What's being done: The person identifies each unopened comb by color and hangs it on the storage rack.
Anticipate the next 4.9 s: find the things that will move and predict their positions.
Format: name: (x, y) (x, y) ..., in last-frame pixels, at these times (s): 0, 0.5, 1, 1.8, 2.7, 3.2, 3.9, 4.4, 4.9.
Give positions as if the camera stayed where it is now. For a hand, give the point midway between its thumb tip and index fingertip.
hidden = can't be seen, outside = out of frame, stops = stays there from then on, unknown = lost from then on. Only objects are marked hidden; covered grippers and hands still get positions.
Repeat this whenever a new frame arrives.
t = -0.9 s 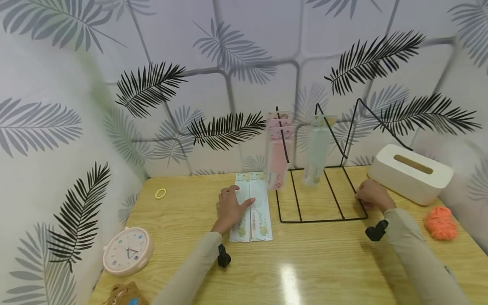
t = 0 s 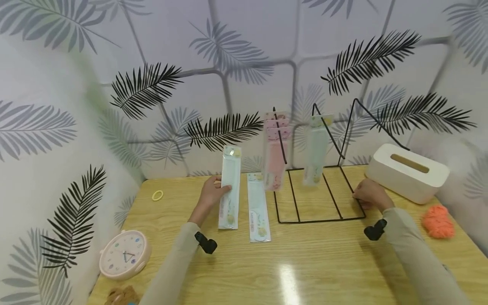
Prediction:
packaged mint green comb: (230, 187) (233, 172) (250, 167) (288, 192) (327, 203) (334, 201) (330, 194) (323, 174) (319, 162)
left hand: (231, 182) (233, 169) (243, 169) (278, 184) (313, 196) (322, 194) (318, 186) (313, 166) (310, 155)

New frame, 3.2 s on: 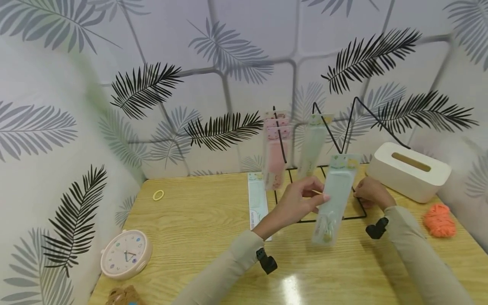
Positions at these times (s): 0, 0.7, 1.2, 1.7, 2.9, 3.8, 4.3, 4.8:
packaged mint green comb: (335, 200) (332, 193) (324, 173) (320, 160) (318, 153) stops
left hand: (322, 193) (318, 185) (314, 165) (310, 154) (302, 176) (273, 194) (253, 197) (254, 196)

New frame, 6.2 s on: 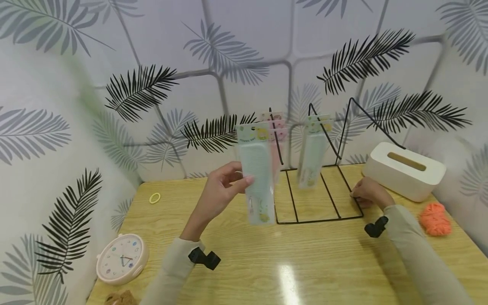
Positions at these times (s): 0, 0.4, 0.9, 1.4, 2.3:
packaged mint green comb: (258, 174) (290, 192) (312, 203) (331, 202) (321, 172)
left hand: (253, 172) (281, 189) (299, 201) (318, 198) (311, 172)

